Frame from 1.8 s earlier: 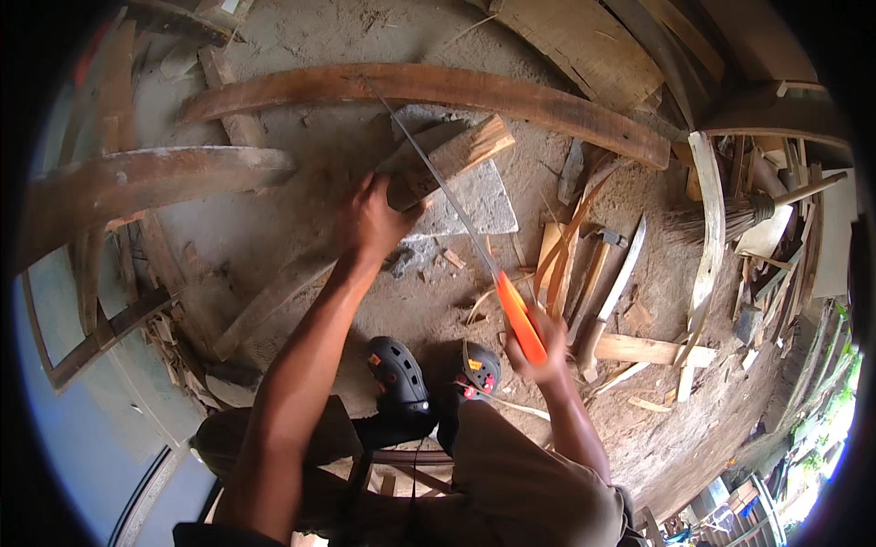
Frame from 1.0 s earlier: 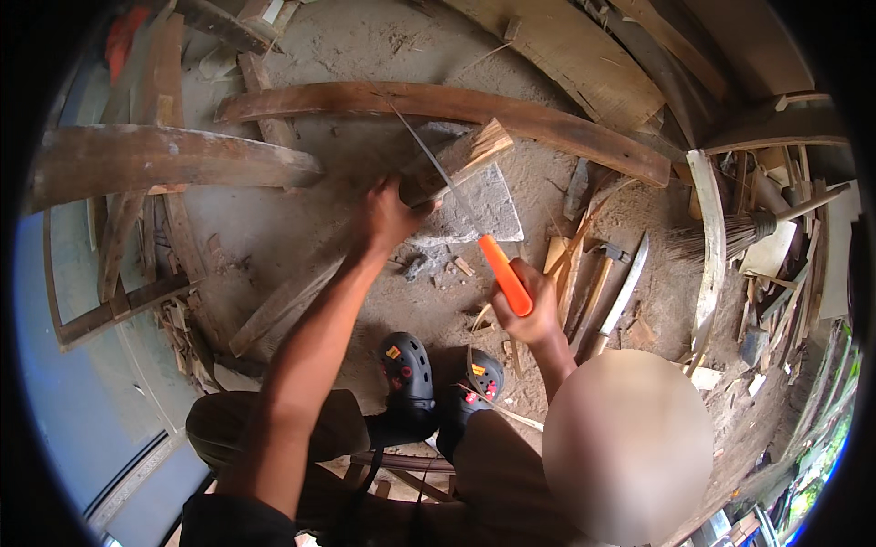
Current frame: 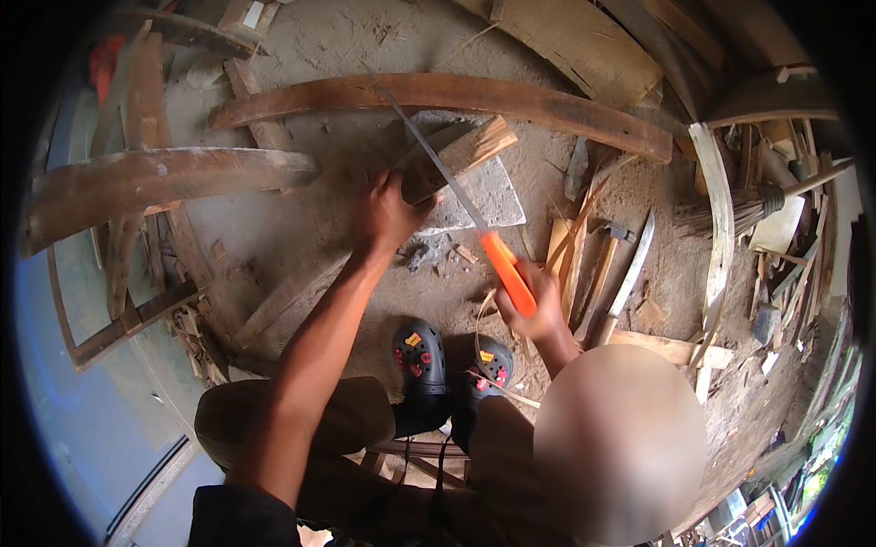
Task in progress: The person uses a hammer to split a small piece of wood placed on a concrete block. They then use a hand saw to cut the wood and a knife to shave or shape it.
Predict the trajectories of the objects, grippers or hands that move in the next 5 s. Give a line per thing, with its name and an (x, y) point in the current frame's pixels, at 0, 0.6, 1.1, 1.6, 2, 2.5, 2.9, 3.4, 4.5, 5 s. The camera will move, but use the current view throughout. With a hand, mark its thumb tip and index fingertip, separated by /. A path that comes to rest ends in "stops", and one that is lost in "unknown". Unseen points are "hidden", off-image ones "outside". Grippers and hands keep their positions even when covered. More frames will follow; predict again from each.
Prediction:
hand saw with orange handle: (465, 205) (636, 299) (627, 276) (608, 284) stops
curved grey-brown wooden plank: (353, 241) (346, 245) (341, 295) (380, 348) (379, 331) (368, 352) stops
long knife with wooden handle: (627, 284) (627, 284) (627, 284) (615, 310) (637, 317) (518, 409) (501, 413) (501, 409) (481, 421) (494, 455)
left hand: (437, 194)/(407, 176) (431, 201)/(405, 156) (425, 238)/(419, 187) (444, 308)/(451, 269) (439, 308)/(441, 274) (437, 283)/(435, 258) (468, 338)/(456, 333) (483, 348)/(478, 326) (473, 365)/(473, 344) (497, 413)/(498, 389)
right hand: (506, 298)/(508, 291) (603, 356)/(606, 351) (574, 305)/(600, 298) (597, 337)/(618, 331) (613, 358)/(627, 359) (567, 456)/(577, 431) (556, 473)/(561, 443) (552, 470)/(559, 440) (532, 465)/(539, 439) (596, 419)/(589, 370)

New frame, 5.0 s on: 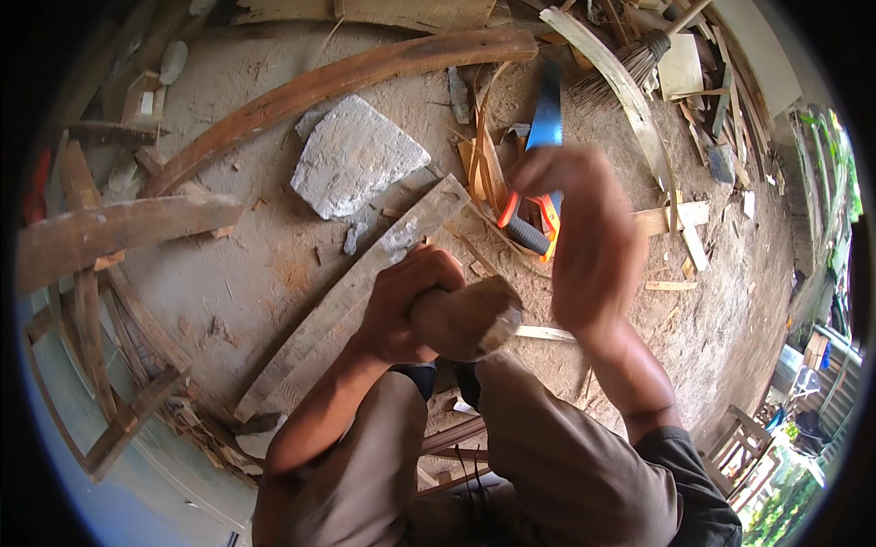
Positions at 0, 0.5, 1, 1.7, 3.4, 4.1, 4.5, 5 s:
hand saw with orange handle: (545, 137) (551, 158) (578, 164) stops
long knife with wooden handle: (452, 312) (408, 300) (367, 268) (384, 239) (399, 250) (430, 237) (355, 271) (292, 296)
claw hammer with wooden handle: hidden hidden (534, 170) (625, 331) (548, 451) (623, 339) (556, 306) (518, 277)
left hand: (473, 320)/(460, 291) (446, 290)/(424, 280) (426, 271)/(409, 271) (427, 255)/(415, 213) (443, 267)/(430, 244) (469, 259)/(444, 269) (296, 223)/(301, 241) (184, 307)/(202, 317)
right hand: (549, 210)/(524, 193) (521, 240)/(538, 218) (531, 213)/(547, 199) (617, 417)/(613, 367) (570, 447)/(588, 420) (599, 358)/(577, 371) (545, 342)/(539, 349) (524, 306)/(538, 286)

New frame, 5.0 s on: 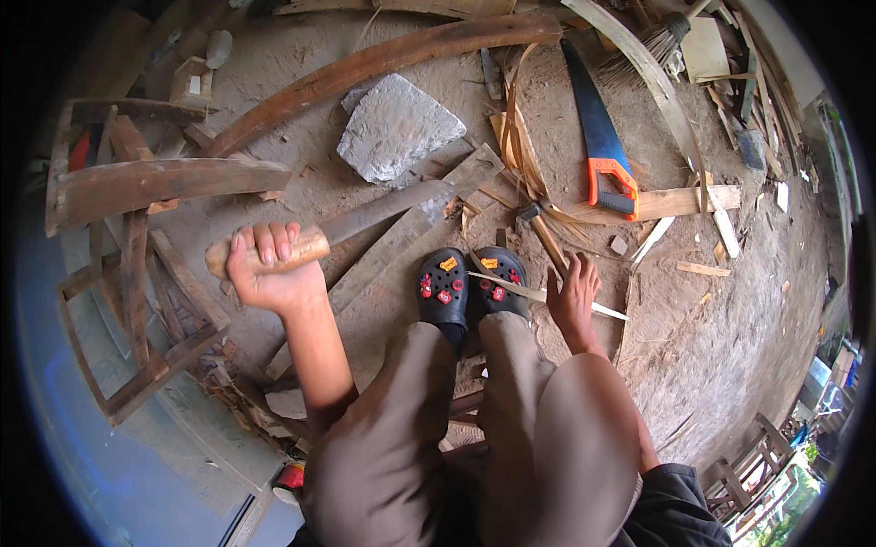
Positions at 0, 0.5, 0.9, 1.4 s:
long knife with wooden handle: (333, 231) (334, 251) (381, 247) (484, 255)
left hand: (234, 238)/(250, 248) (235, 272)/(250, 270) (303, 313)/(325, 278) (478, 394)/(505, 338)
right hand: (553, 272)/(567, 253) (486, 213)/(496, 210) (472, 251)/(482, 228) (499, 245)/(470, 267)

